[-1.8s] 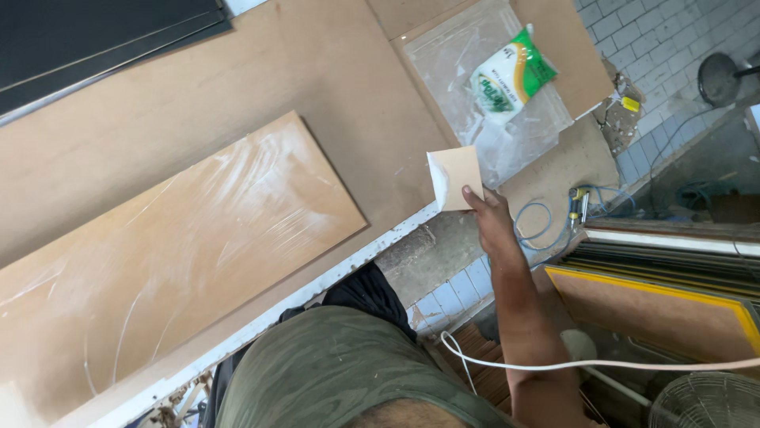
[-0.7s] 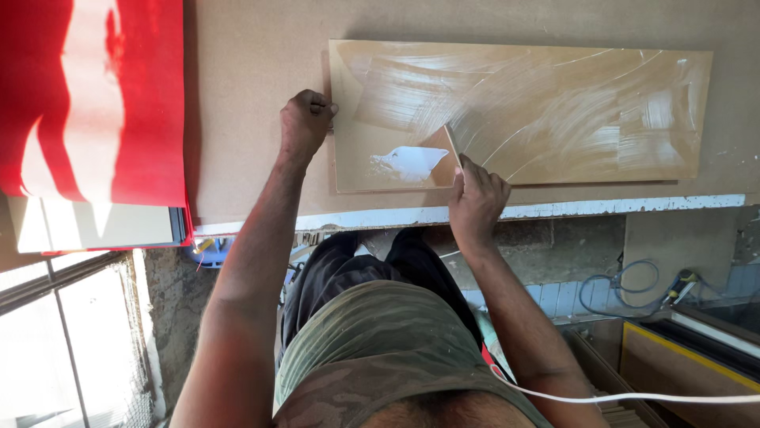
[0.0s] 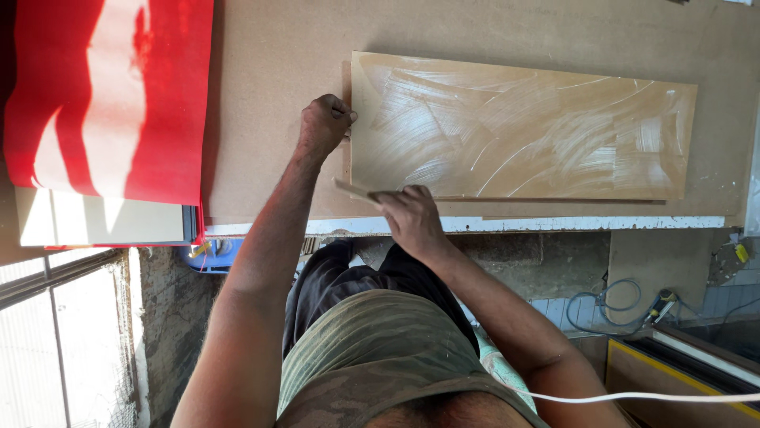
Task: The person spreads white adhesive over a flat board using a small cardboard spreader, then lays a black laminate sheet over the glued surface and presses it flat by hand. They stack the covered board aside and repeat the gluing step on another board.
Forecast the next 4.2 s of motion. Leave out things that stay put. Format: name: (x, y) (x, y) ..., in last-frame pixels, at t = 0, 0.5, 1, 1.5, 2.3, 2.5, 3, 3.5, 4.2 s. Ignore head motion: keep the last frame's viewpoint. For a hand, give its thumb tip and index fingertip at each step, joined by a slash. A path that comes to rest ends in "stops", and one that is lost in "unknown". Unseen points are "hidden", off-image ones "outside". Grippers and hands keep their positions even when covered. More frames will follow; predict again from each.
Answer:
small cardboard spreader: (360, 193) (459, 198) (659, 244) (740, 217) (557, 211) (514, 253) (477, 247) (608, 283) (682, 203)
long brown board: (522, 128) (524, 135) (527, 136) (616, 29) (554, 133) (554, 133) (554, 133) (548, 108) (509, 137)
left hand: (357, 111)/(351, 111) (364, 109)/(352, 111) (380, 94)/(375, 94) (466, 188)/(459, 176) (472, 164)/(475, 113) (472, 164)/(469, 110) (476, 164)/(470, 109) (564, 247)/(561, 175) (385, 218)/(351, 162)
right hand: (382, 199)/(378, 191) (476, 217)/(468, 208) (661, 261)/(652, 251) (743, 237)/(733, 225) (556, 239)/(559, 224) (531, 266)/(530, 250) (502, 261)/(498, 251) (614, 298)/(602, 284) (696, 217)/(683, 209)

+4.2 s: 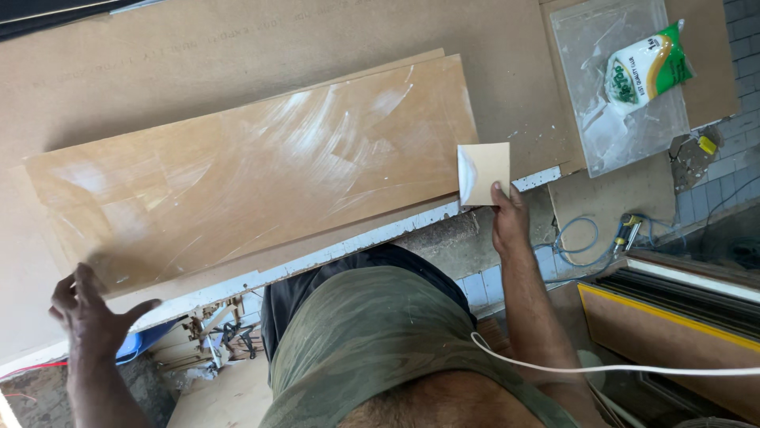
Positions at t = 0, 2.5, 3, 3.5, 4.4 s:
small cardboard spreader: (483, 174) hidden hidden hidden (519, 162)
left hand: (154, 305)/(77, 270) outside outside outside (56, 354)/(120, 334)
right hand: (496, 186)/(491, 177) (399, 208)/(401, 205) (375, 212)/(376, 212) (106, 273)/(107, 254) (20, 421)/outside

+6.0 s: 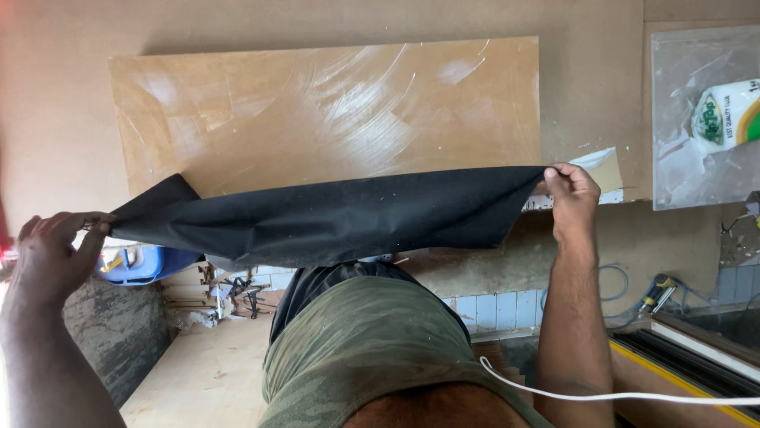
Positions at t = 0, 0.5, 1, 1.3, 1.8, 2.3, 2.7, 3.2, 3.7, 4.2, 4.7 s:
black laminate sheet: (338, 218) (345, 203) (318, 169) (320, 138) (313, 128) (315, 128) (314, 126) (323, 123) (318, 126) (326, 126) (335, 116)
left hand: (107, 225)/(106, 224) (117, 231)/(114, 226) (74, 126)/(78, 126) (101, 86)/(100, 79) (110, 73)/(104, 67) (112, 76)/(107, 74) (115, 71)/(107, 71) (115, 103)/(110, 104) (138, 193)/(131, 188) (142, 191)/(130, 183) (277, 126)/(254, 95)
right hand: (548, 168)/(549, 164) (560, 155)/(563, 152) (555, 92)/(552, 93) (545, 53)/(544, 59) (538, 44)/(542, 47) (539, 47)/(541, 53) (538, 42)/(543, 51) (543, 82)/(546, 88) (541, 168)/(543, 168) (538, 161)/(549, 160) (254, 140)/(279, 80)

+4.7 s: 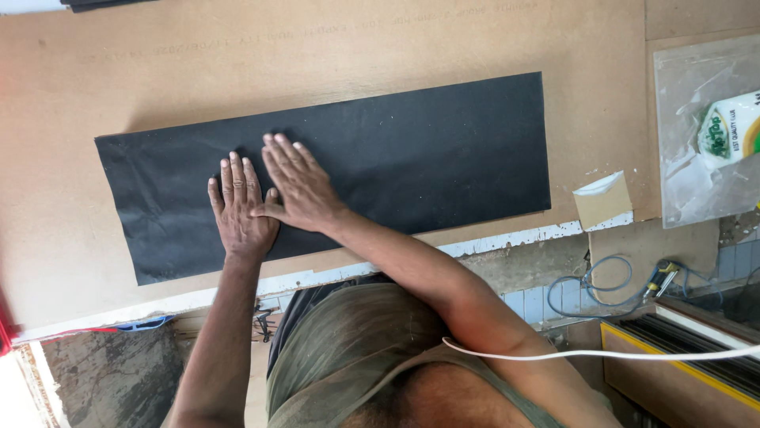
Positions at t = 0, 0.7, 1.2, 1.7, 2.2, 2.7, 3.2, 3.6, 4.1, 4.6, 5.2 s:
long brown board: hidden hidden hidden hidden hidden hidden hidden hidden hidden (306, 188) outside
black laminate sheet: (332, 170) (327, 172) (326, 174) (336, 169) (342, 171) (317, 174) (301, 179) (336, 174) (327, 179) (327, 184) outside
left hand: (274, 188)/(246, 158) (274, 188)/(244, 160) (291, 185)/(242, 154) (414, 167)/(393, 117) (179, 171)/(128, 135) (150, 169)/(124, 134) (161, 273)/(159, 265) (158, 272)/(158, 263) (145, 274)/(144, 269) (85, 290)/(89, 266) outside
right hand: (252, 209)/(271, 141) (307, 226)/(326, 154) (511, 162)/(561, 148) (428, 165)/(475, 135) (439, 164)/(489, 137) (190, 344)/(156, 289) (177, 307)/(131, 257) (129, 249)/(111, 189) (529, 162)/(579, 143) (580, 185)/(579, 177) outside

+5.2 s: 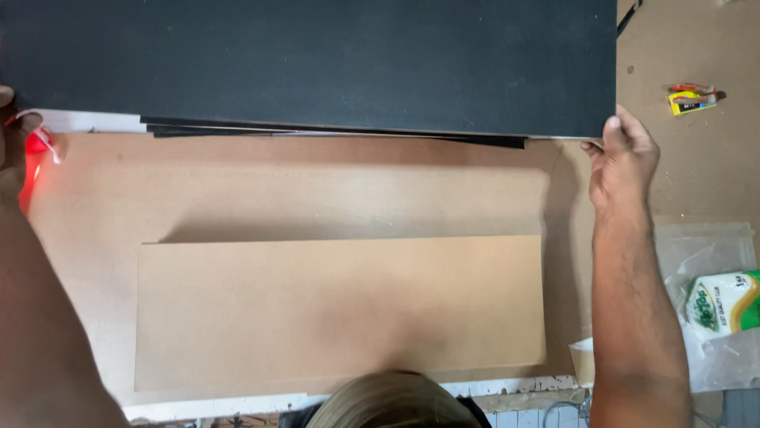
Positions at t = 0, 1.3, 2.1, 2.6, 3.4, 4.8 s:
long brown board: (309, 59) (333, 80) (322, 67) (306, 70) (272, 73) (311, 72)
black laminate sheet: (309, 59) (333, 80) (322, 67) (306, 70) (272, 73) (311, 72)
stack of black laminated boards: (332, 132) (339, 82) (325, 67) (297, 66) (248, 75) (311, 76)
left hand: (27, 81)/(48, 77) (194, 147)/(140, 123) (184, 142)/(133, 117) (217, 118)/(147, 133) (262, 121)/(195, 132) (197, 139)/(158, 116)
right hand: (609, 118)/(607, 103) (491, 151)/(509, 134) (485, 138)/(508, 125) (412, 114)/(444, 43) (225, 31)/outside (490, 146)/(536, 89)

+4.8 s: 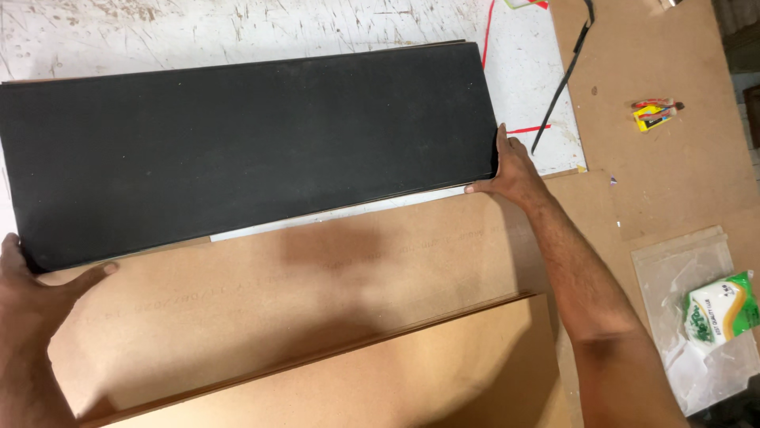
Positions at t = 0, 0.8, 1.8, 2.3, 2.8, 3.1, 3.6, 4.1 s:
long brown board: (249, 152) (267, 128) (268, 141) hidden hidden hidden hidden hidden
black laminate sheet: (249, 152) (267, 128) (268, 141) hidden hidden hidden hidden hidden
stack of black laminated boards: (249, 155) (267, 133) (128, 270) stops
left hand: (111, 260)/(48, 243) (104, 246)/(2, 216) (162, 413)/outside outside outside outside outside outside
right hand: (469, 198)/(507, 131) (461, 174)/(480, 151) (531, 346)/(544, 321) outside outside outside outside outside

